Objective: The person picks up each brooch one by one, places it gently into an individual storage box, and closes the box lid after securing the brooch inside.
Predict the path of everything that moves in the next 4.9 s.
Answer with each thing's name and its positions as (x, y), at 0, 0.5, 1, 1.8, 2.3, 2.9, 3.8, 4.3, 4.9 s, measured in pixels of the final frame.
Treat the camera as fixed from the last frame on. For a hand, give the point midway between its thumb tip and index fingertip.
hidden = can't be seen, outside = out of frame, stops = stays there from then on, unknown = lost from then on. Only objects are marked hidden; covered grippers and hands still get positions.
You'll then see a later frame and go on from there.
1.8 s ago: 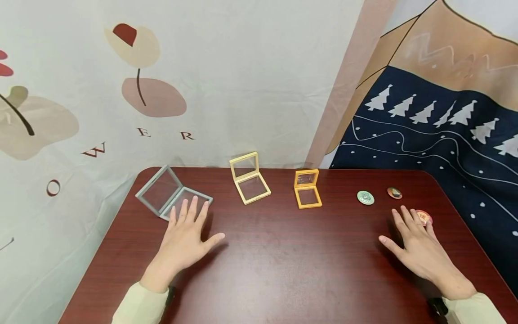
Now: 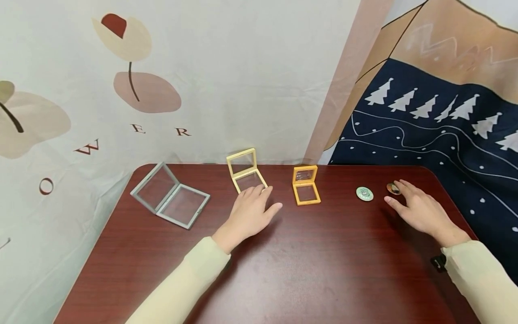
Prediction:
small orange storage box: (306, 185) (306, 185) (306, 185) (307, 186) (307, 187) (307, 188) (309, 197) (310, 200) (311, 205)
left hand: (269, 196) (283, 189) (288, 196) (293, 199) (291, 198) (291, 199) (292, 209) (293, 214) (293, 220)

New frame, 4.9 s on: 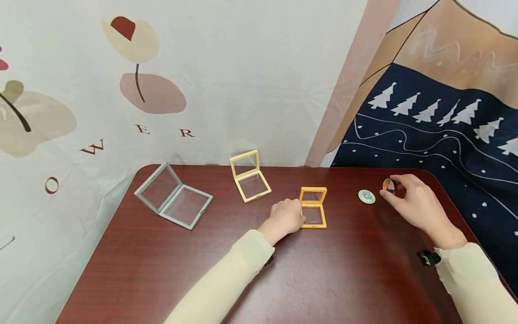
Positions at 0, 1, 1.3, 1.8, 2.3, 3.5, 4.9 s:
small orange storage box: (313, 207) (319, 218) (321, 222) (323, 228) (325, 233) (325, 235) (325, 238)
dark multicolored round brooch: (389, 185) (368, 197) (362, 202) (347, 214) (333, 233) (324, 243) (325, 242)
left hand: (295, 222) (301, 234) (302, 237) (303, 243) (306, 250) stops
right hand: (379, 185) (359, 197) (351, 204) (336, 217) (322, 234) (315, 244) (330, 221)

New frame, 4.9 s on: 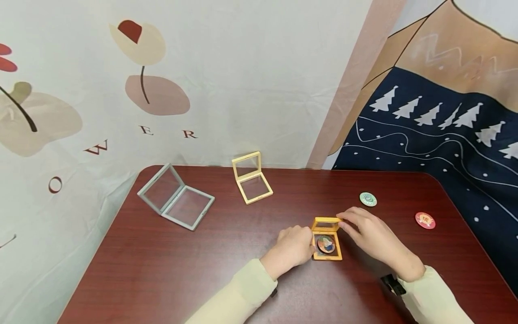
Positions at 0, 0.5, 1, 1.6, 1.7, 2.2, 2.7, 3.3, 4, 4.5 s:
left hand: (305, 252) (305, 252) (305, 252) (301, 252) (301, 251) (305, 255) (307, 257) (297, 235) (260, 207) (239, 195)
right hand: (332, 223) (333, 235) (332, 250) (332, 256) (332, 257) (334, 261) (334, 262) (334, 262) (371, 226) (393, 215)

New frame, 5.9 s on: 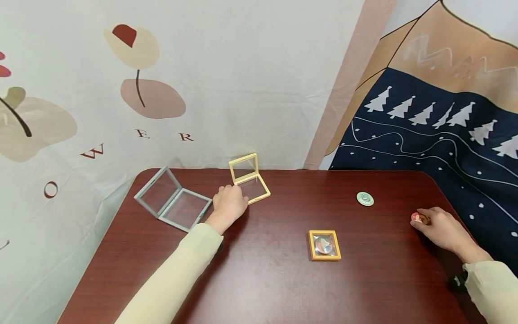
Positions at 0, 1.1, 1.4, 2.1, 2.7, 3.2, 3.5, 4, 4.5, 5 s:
pale yellow storage box: (248, 179) (250, 183) (251, 186) (255, 194) (260, 202) (262, 211) (265, 215) (270, 220) (274, 223) (277, 228)
red and yellow round brooch: (419, 218) (422, 216) (418, 214) (411, 209) (401, 205) (389, 205) (379, 205) (359, 206) (335, 210) (318, 213)
left hand: (237, 202) (237, 208) (237, 211) (240, 220) (242, 229) (243, 238) (245, 242) (249, 247) (254, 250) (255, 255)
right hand: (412, 217) (415, 215) (412, 214) (403, 207) (394, 205) (382, 206) (371, 206) (349, 207) (326, 211) (307, 217)

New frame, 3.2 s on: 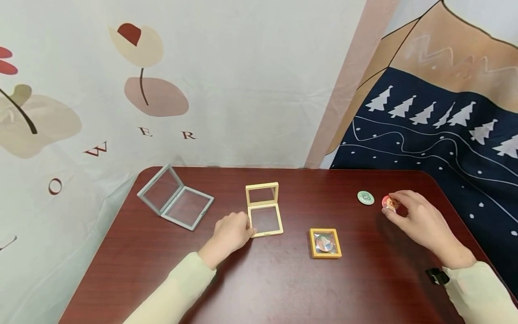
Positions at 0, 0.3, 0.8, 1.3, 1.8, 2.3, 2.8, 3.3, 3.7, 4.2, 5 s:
pale yellow storage box: (264, 209) (266, 213) (272, 218) (276, 221) (278, 226) (280, 230) stops
red and yellow round brooch: (389, 203) (380, 204) (360, 204) (336, 208) (319, 211) (304, 216) (291, 227) (281, 236) (279, 240) stops
left hand: (245, 235) (247, 240) (251, 245) (255, 248) (256, 252) (257, 256) stops
right hand: (382, 204) (371, 205) (350, 205) (327, 209) (308, 215) (294, 218) (280, 230) (272, 238) (268, 242) (268, 244) (281, 220)

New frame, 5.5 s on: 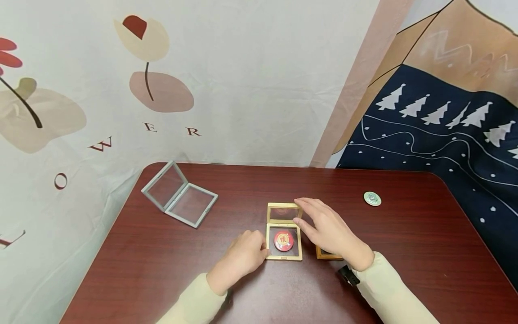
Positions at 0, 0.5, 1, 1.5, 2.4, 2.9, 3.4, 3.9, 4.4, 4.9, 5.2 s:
left hand: (259, 257) (260, 258) (259, 258) (259, 257) (256, 256) (259, 258) (259, 259) (258, 258) (250, 240) (217, 217) (202, 216)
right hand: (288, 211) (290, 220) (291, 233) (289, 248) (288, 259) (288, 261) (290, 262) (289, 258) (312, 233) (344, 214) (353, 206)

